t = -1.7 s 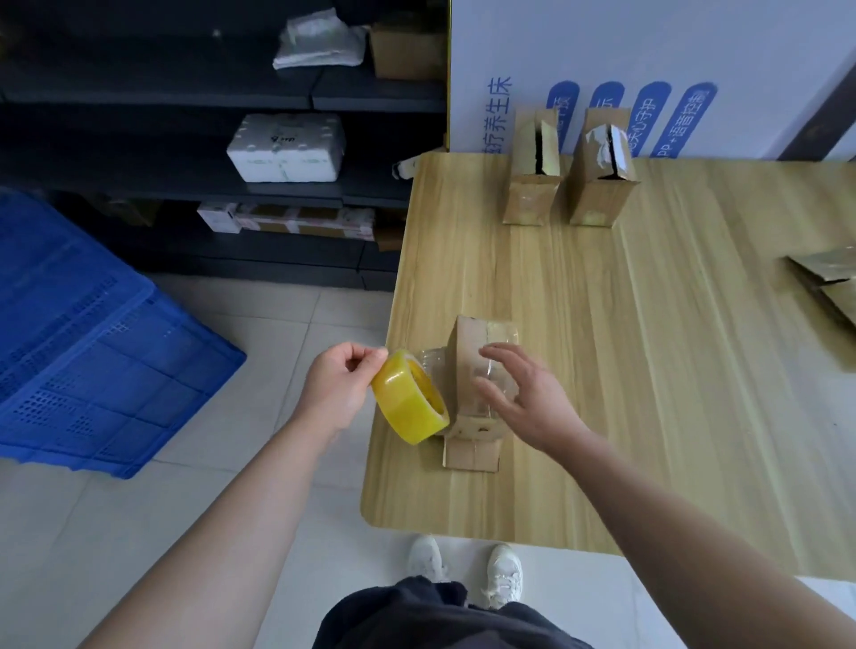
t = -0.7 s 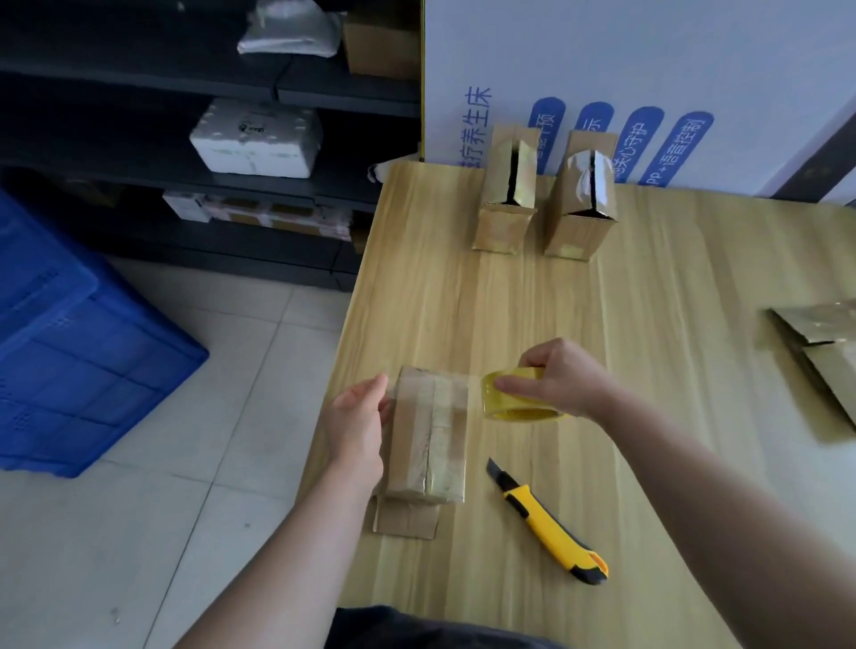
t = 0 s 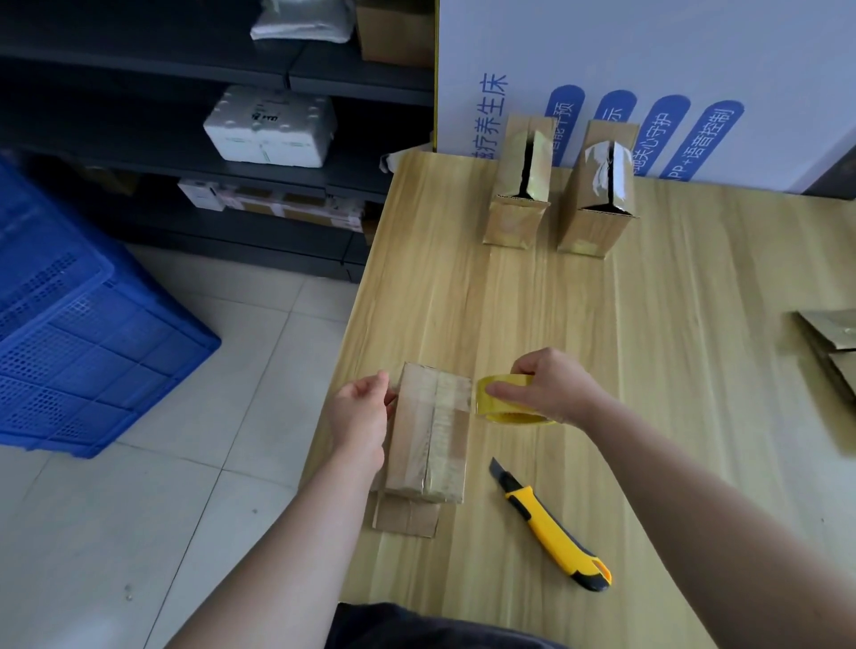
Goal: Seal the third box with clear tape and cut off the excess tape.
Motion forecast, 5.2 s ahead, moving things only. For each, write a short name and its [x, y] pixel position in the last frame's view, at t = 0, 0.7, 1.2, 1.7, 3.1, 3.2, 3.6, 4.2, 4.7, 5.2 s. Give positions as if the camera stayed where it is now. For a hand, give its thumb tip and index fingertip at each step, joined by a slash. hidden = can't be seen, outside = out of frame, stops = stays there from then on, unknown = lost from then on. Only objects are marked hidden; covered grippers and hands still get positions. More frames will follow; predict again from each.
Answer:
yellowish roll of clear tape: [512, 400] [471, 426] [481, 447] [474, 452] [457, 484] [459, 482] [459, 486] [447, 488] [434, 482] [414, 478]
small brown cardboard box: [427, 439] [402, 413] [402, 411] [407, 404] [386, 396] stops
yellow and black utility knife: [552, 529] [552, 529] [552, 529] [552, 529] [552, 529] [552, 529] [552, 529] [537, 496] [502, 434] [529, 443]
left hand: [384, 374]/[385, 381] [396, 358]/[399, 339] [430, 385]/[400, 332] [449, 400]/[421, 336] [438, 411]/[420, 341] [433, 421]/[409, 344] [437, 441]/[421, 440] [435, 438]/[431, 440] [424, 424]/[425, 437] [422, 424]/[415, 436]
right hand: [487, 386]/[518, 398] [463, 401]/[482, 431] [491, 421]/[504, 454] [481, 429]/[483, 456] [464, 464]/[462, 488] [466, 465]/[461, 486] [465, 468]/[458, 489] [521, 494]/[529, 487] [472, 422]/[495, 433] [497, 427]/[507, 402]

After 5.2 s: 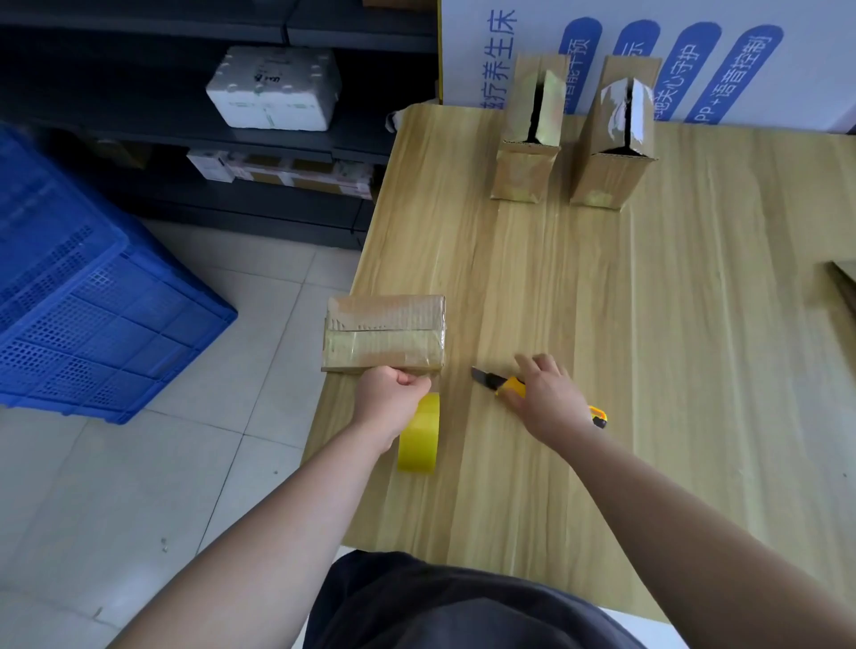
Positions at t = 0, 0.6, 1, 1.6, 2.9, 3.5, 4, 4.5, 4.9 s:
yellowish roll of clear tape: [419, 432] [408, 442] [375, 434] [388, 378] [403, 415] [406, 415] [411, 417] [406, 415] [401, 406]
small brown cardboard box: [384, 333] [388, 323] [419, 329] [412, 325] [414, 334] [414, 334] [414, 334] [420, 338] [411, 329]
left hand: [426, 379]/[419, 391] [410, 388]/[398, 399] [376, 371]/[371, 384] [347, 325]/[350, 335] [372, 283]/[367, 290] [376, 288]/[371, 296] [377, 296]/[371, 303] [382, 314]/[383, 302] [373, 301]/[382, 304]
right hand: [503, 383]/[514, 359] [419, 358]/[430, 291] [462, 356]/[448, 289] [445, 331]/[438, 276] [406, 386]/[418, 426] [413, 392]/[402, 399] [417, 394]/[410, 400] [411, 390]/[403, 395] [403, 377]/[399, 388]

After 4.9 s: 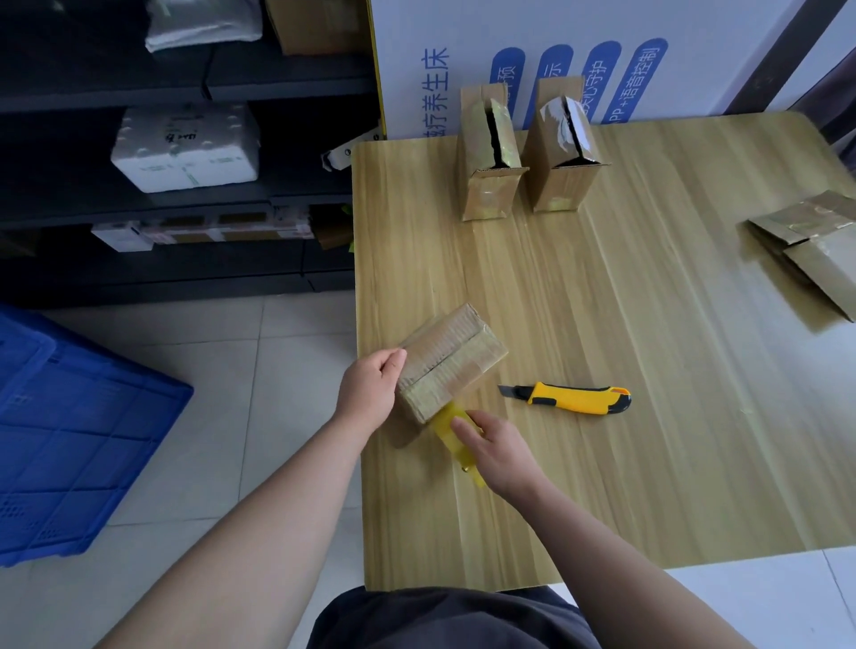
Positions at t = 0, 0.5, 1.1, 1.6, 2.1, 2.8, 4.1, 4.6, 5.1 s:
yellowish roll of clear tape: [460, 443] [470, 458] [470, 453] [473, 454] [468, 455] [477, 475] [456, 458] [436, 457] [440, 459]
small brown cardboard box: [445, 365] [448, 364] [454, 362] [458, 372] [458, 372] [441, 366] [438, 349] [438, 349] [432, 353]
yellow and black utility knife: [567, 397] [567, 397] [567, 397] [567, 397] [567, 397] [567, 397] [521, 390] [533, 397] [540, 412]
left hand: [401, 348]/[404, 348] [405, 351]/[419, 349] [451, 407]/[422, 354] [437, 414]/[387, 402] [450, 422]/[430, 428] [455, 430]/[446, 428] [430, 398]/[435, 409] [419, 396]/[424, 400] [428, 399]/[422, 407]
right hand: [456, 415]/[449, 426] [473, 428]/[479, 457] [478, 429]/[470, 454] [479, 431]/[467, 448] [491, 391]/[484, 328] [470, 378]/[441, 314] [503, 391]/[489, 393] [513, 397]/[512, 399] [449, 383]/[433, 323]

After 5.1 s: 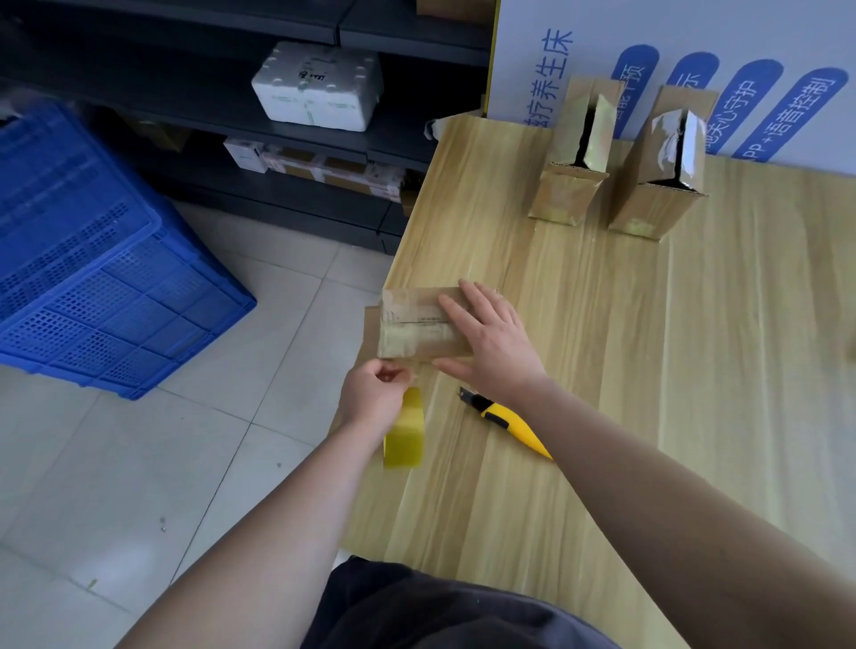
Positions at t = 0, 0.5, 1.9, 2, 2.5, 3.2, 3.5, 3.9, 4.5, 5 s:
small brown cardboard box: [432, 325] [431, 316] [426, 319] [425, 319] [431, 318] [450, 288] [470, 301] [489, 318] [517, 320] [650, 300]
left hand: [415, 369]/[406, 373] [397, 367]/[388, 377] [423, 415]/[389, 365] [431, 431]/[394, 382] [402, 341]/[377, 342] [383, 264]/[393, 290] [403, 262]/[424, 277] [424, 307]/[419, 294] [478, 326]/[475, 312] [611, 300]/[607, 284]
right hand: [436, 359]/[443, 297] [430, 331]/[439, 274] [424, 344]/[442, 287] [426, 343]/[441, 286] [437, 340]/[441, 283] [506, 263]/[497, 281] [525, 269]/[526, 266] [549, 284]/[538, 278] [542, 347]/[541, 338] [702, 325]/[683, 317]

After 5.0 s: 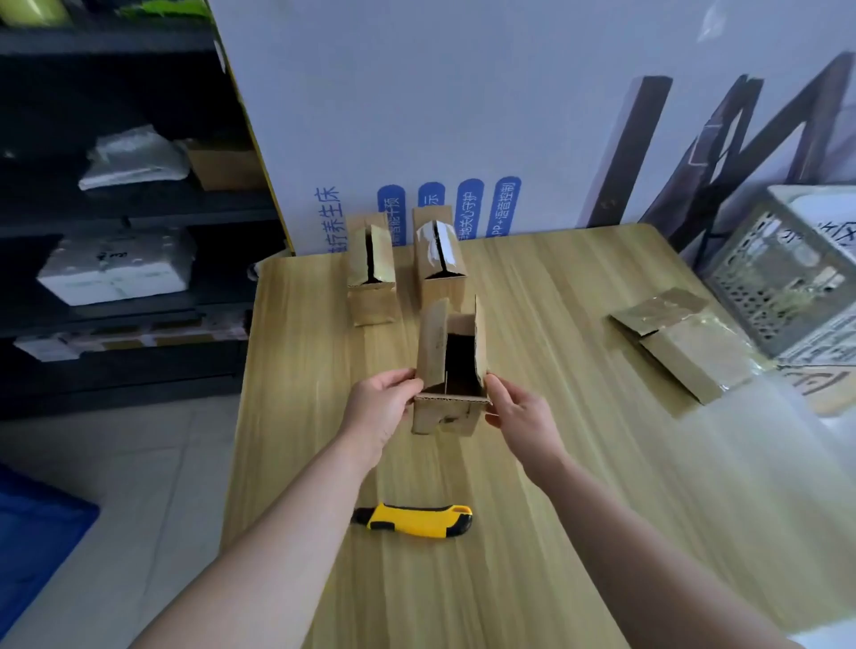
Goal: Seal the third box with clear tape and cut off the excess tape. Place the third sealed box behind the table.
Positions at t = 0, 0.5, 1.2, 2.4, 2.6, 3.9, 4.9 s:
small brown cardboard box: [451, 371] [513, 286] [496, 257] stops
left hand: [420, 383]/[416, 370] [496, 294]/[489, 286] [479, 259]/[475, 257] [642, 387]/[620, 382] [741, 444]/[706, 426] outside [740, 372]/[706, 383]
right hand: [487, 377]/[469, 379] [547, 276]/[536, 286] [526, 255]/[516, 257] [673, 396]/[665, 373] [769, 453]/[754, 422] outside [692, 312]/[658, 294]

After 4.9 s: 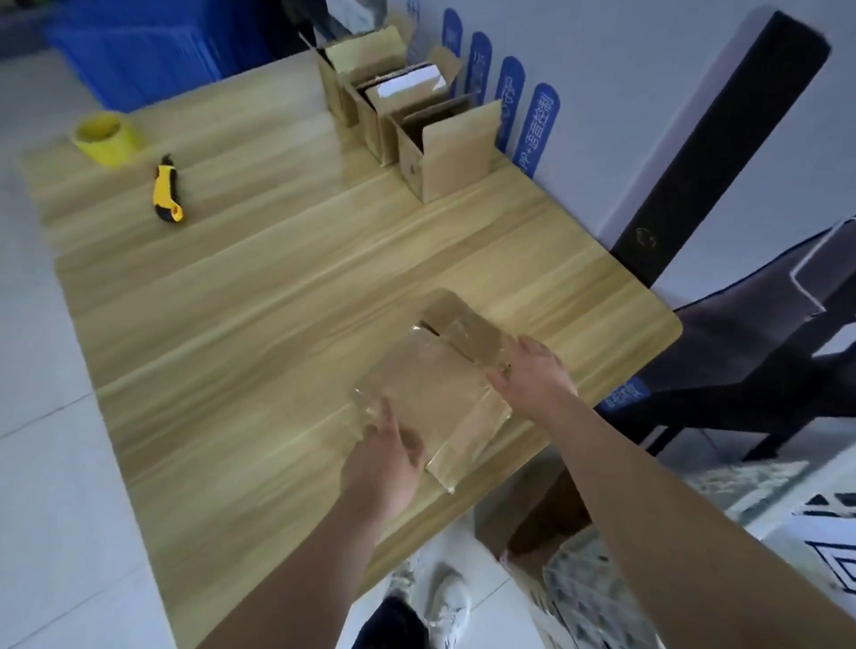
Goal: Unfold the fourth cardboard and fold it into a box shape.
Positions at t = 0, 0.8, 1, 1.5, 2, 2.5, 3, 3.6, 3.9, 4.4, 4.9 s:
flattened brown cardboard carton: [436, 388] [385, 415] [329, 432] [54, 435] outside outside [34, 179] [86, 203] [91, 199] [89, 173] [75, 159]
left hand: [416, 436]/[377, 391] [358, 463]/[305, 408] [298, 479]/[230, 418] outside outside outside outside/[6, 120] [44, 185]/[90, 155] [54, 178]/[100, 142] [64, 147]/[55, 128] [44, 121]/[47, 112]
right hand: [486, 364]/[506, 330] [420, 417]/[479, 366] [365, 427]/[435, 368] [80, 428]/[211, 364] outside/[55, 333] outside/[104, 228] [20, 182]/[96, 213] [66, 206]/[126, 247] [67, 204]/[124, 244] [74, 190]/[106, 210] [71, 182]/[104, 189]

